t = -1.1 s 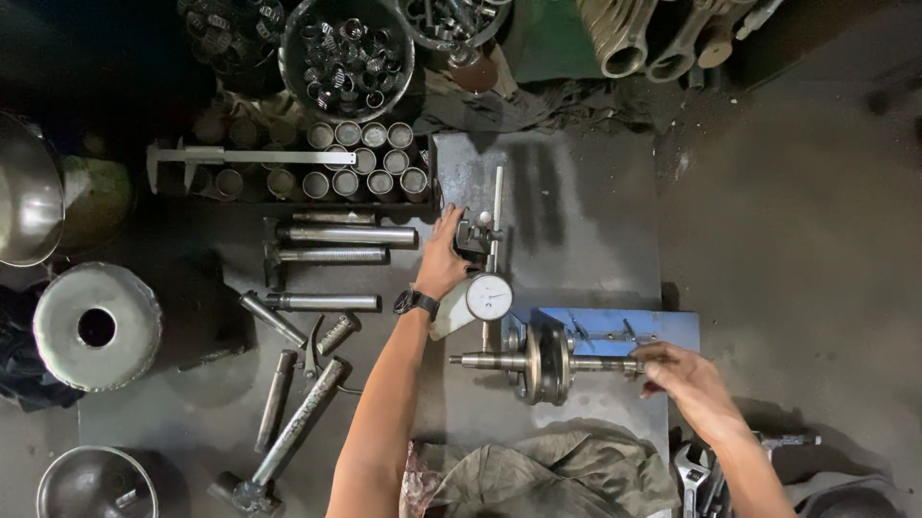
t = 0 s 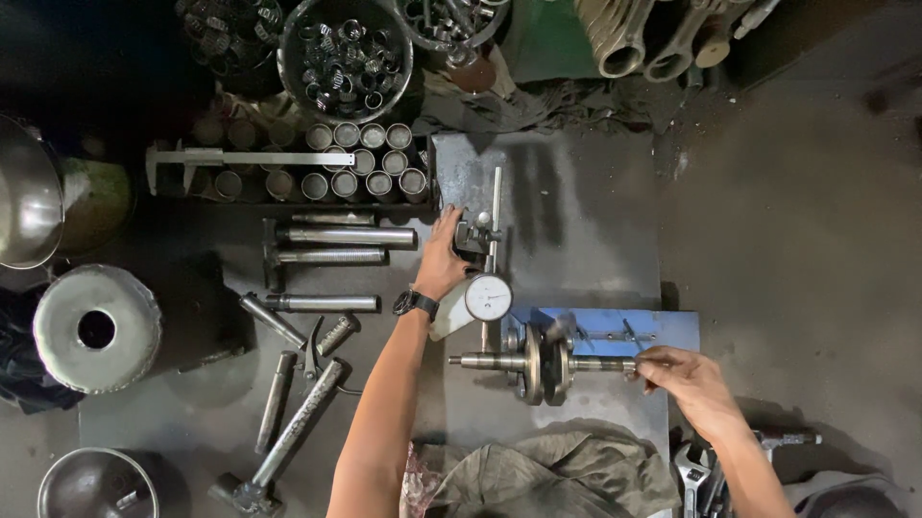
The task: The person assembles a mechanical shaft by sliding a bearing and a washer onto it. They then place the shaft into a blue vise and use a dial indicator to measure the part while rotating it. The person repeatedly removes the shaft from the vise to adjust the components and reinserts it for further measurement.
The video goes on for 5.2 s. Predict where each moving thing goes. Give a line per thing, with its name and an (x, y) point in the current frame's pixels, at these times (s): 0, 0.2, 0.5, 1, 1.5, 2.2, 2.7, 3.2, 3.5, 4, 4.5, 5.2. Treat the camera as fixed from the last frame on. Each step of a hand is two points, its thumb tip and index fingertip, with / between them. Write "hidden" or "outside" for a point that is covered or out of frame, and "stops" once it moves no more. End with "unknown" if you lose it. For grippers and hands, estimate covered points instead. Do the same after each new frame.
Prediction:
right hand: (645, 368)/(636, 361) (643, 377)/(640, 358) (649, 359)/(633, 356) (641, 379)/(639, 358) (662, 352)/(639, 352) (648, 358)/(634, 365) (657, 352)/(637, 360) (644, 362)/(634, 369) (640, 371)/(634, 359) (649, 356)/(633, 357) stops

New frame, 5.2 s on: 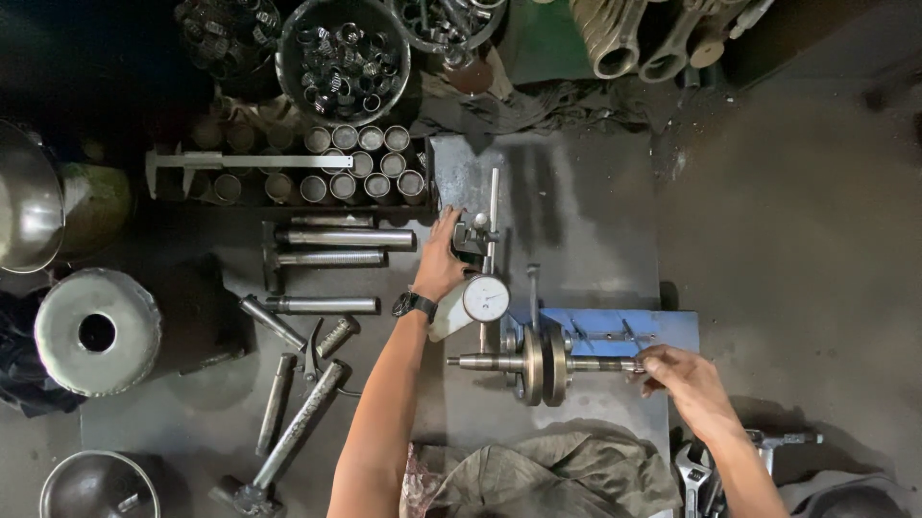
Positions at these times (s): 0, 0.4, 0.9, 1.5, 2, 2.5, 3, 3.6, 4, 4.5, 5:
steel crankshaft with connecting rod: (543, 364) (543, 364) (541, 363) (538, 359) (568, 455) (790, 430) outside outside (684, 437) (561, 375) (547, 368)
left hand: (480, 265)/(459, 208) (479, 264)/(459, 208) (476, 265)/(458, 208) (490, 383)/(489, 364) (510, 434)/(556, 422) outside (492, 295)/(512, 273) (574, 413)/(579, 382) (605, 439)/(607, 405) (505, 383)/(506, 376) (496, 376)/(500, 373)
right hand: (647, 363)/(636, 360) (642, 374)/(639, 357) (644, 375)/(640, 355) (636, 362)/(631, 355) (666, 461)/(628, 427) (853, 469)/(781, 428) outside outside (739, 490)/(764, 390) (625, 397)/(626, 371) (601, 387)/(598, 363)

